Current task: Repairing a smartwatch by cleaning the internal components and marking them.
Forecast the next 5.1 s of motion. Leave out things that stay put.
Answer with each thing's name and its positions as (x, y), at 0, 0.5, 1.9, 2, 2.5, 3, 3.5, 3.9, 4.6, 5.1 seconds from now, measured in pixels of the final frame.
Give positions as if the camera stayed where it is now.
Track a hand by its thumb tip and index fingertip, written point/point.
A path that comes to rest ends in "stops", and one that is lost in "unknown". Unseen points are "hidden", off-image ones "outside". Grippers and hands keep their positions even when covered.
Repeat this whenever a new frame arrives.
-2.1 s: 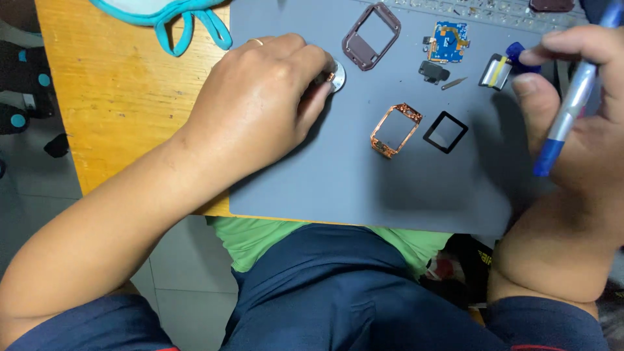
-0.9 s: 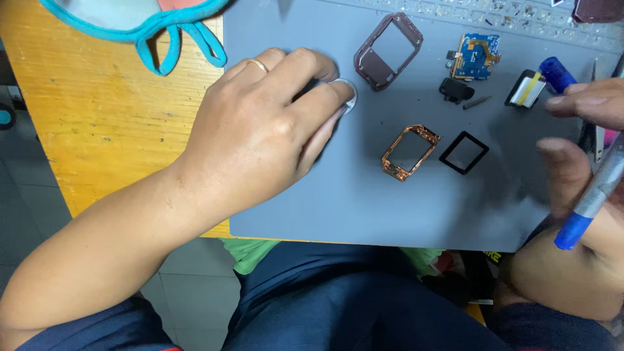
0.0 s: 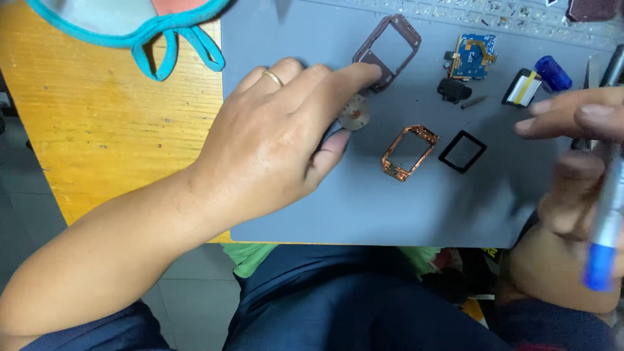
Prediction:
blue and silver marker pen: (610, 210) (591, 229) (485, 171) (482, 171) (478, 173) (478, 177) (488, 176) (487, 179) (483, 177) (479, 176)
round metal holder disc: (354, 113) (370, 129) (383, 129) (382, 129) (381, 128) (384, 128) (392, 130) (391, 130) (388, 130) (385, 129)
tiny copper button piece: (356, 114) (370, 129) (383, 128) stops
left hand: (334, 135)/(364, 76) (361, 137)/(363, 110) (372, 146)/(376, 105) (372, 145)/(376, 105) (372, 142)/(376, 105) (376, 143)/(379, 102) (392, 140)/(388, 108) (390, 143)/(385, 107) (383, 142)/(380, 108) (380, 144)/(378, 106)
right hand: (574, 160)/(584, 113) (561, 224)/(532, 194) (400, 154)/(415, 140) (400, 153)/(414, 141) (398, 153)/(411, 141) (399, 157)/(410, 142) (431, 163)/(424, 151) (426, 166)/(422, 149) (416, 160)/(415, 147) (408, 162)/(411, 148)

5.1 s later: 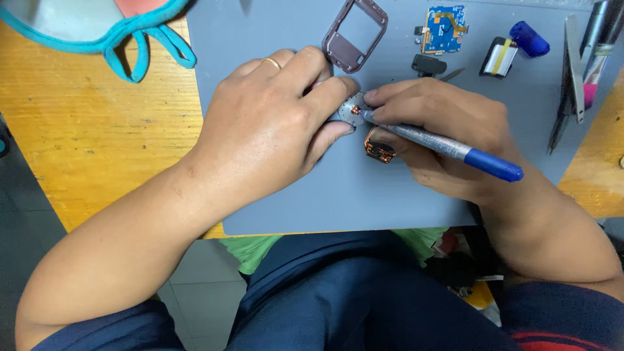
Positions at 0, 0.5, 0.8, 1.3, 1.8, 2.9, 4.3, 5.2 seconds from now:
blue and silver marker pen: (444, 145) (441, 149) (439, 150) (436, 148) (438, 150) (443, 145) (453, 137) (438, 148)
left hand: (351, 125)/(344, 86) (350, 126)/(344, 87) (350, 126)/(344, 87) (348, 128)/(343, 86) (346, 128)/(343, 86) (348, 128)/(344, 84) (342, 138)/(332, 88) (339, 127)/(337, 89)

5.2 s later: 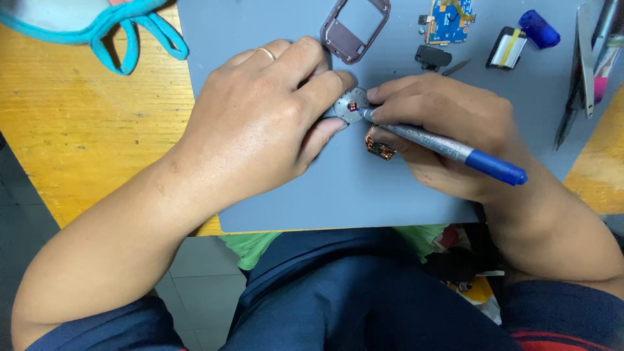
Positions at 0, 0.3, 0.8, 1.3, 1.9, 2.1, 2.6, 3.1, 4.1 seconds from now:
blue and silver marker pen: (445, 146) (443, 146) (440, 142) (450, 139) (438, 148) (435, 148) stops
left hand: (341, 123)/(339, 84) (340, 126)/(339, 82) (339, 125)/(340, 81) (338, 126)/(342, 83) (335, 128)/(334, 86) stops

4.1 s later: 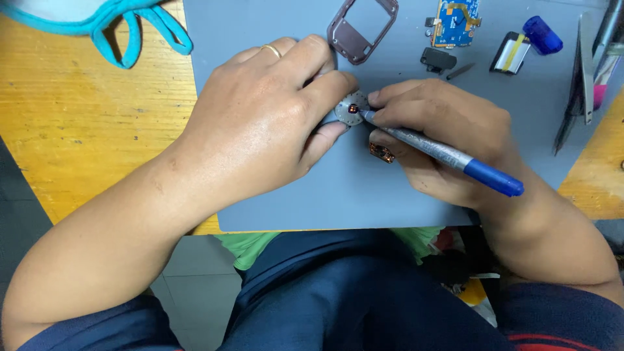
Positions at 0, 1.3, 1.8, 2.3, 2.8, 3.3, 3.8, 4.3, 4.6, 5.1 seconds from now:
blue and silver marker pen: (443, 151) (438, 154) (439, 157) (439, 156) (441, 156) (440, 157) (438, 157) (429, 160) (443, 152) (432, 156)
right hand: (373, 138)/(375, 123) (373, 139)/(370, 129) (374, 140)/(371, 128) (374, 140)/(373, 127) (378, 139)/(374, 126) (376, 139)/(372, 127) (372, 142)/(371, 126) (369, 140)/(365, 130) (370, 138)/(372, 122) (370, 137)/(369, 124)

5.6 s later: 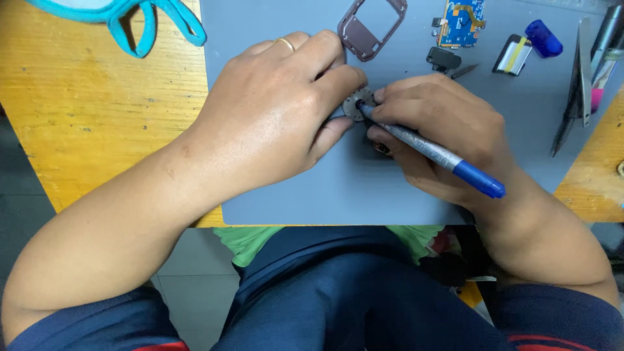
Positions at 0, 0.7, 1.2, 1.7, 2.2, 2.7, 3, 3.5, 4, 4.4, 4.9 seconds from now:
blue and silver marker pen: (434, 151) (596, 134) outside (568, 113) (527, 149) (504, 146) (494, 139) (486, 129) (490, 116) (538, 102) (543, 112)
round metal holder disc: (359, 104) (370, 108) (436, 126) (414, 75) (424, 103) (421, 109) (423, 103) (407, 85) (412, 98) (401, 99) (389, 122)
tiny copper button piece: (359, 104) (359, 104) (417, 113) (403, 67) (412, 93) hidden hidden hidden hidden hidden (432, 80)
left hand: (345, 121)/(348, 84) (362, 127)/(368, 82) (416, 157)/(436, 113) (408, 108)/(421, 42) (412, 125)/(433, 78) (421, 127)/(438, 80) (424, 130)/(431, 79) (417, 116)/(404, 70) (426, 121)/(421, 76) (413, 120)/(405, 85) (427, 120)/(426, 81)
right hand: (376, 131)/(374, 119) (510, 90)/(527, 70) (622, 59)/outside (523, 84)/(567, 43) (459, 122)/(521, 112) (447, 128)/(503, 98) (441, 124)/(491, 96) (431, 120)/(461, 76) (441, 110)/(456, 65) (484, 92)/(489, 43) (490, 109)/(494, 52)

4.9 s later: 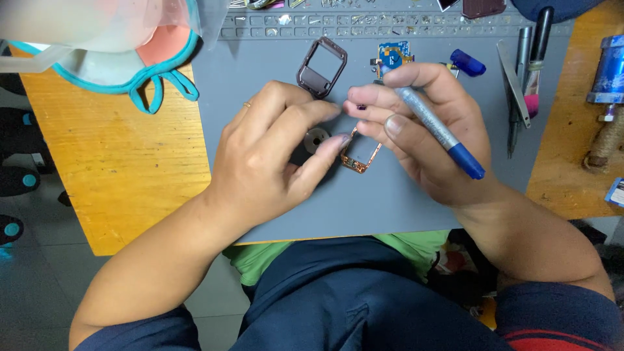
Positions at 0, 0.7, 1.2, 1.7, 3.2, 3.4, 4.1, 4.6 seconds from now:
blue and silver marker pen: (431, 121) (458, 107) (450, 137) (429, 143) (453, 132) (462, 132) (465, 144) (425, 158)
tiny copper button piece: (362, 107) (392, 97) (390, 116) (382, 117) (387, 121) (394, 125) (395, 137) (371, 136)
copper watch frame: (363, 150) (366, 150) (351, 132) (360, 144) (361, 145) (362, 149) (360, 159) (347, 138)
left hand: (344, 136)/(335, 109) (373, 181)/(365, 112) (369, 166)/(355, 100) (377, 185)/(362, 109) (367, 198)/(363, 99) (362, 201)/(365, 97) (360, 215)/(373, 106) (319, 139)/(366, 98)
right hand: (391, 123)/(390, 83) (397, 104)/(424, 74) (396, 122)/(421, 101) (388, 122)/(410, 120) (396, 128)/(430, 97) (402, 135)/(439, 101) (404, 148)/(445, 114) (383, 151)/(398, 135)

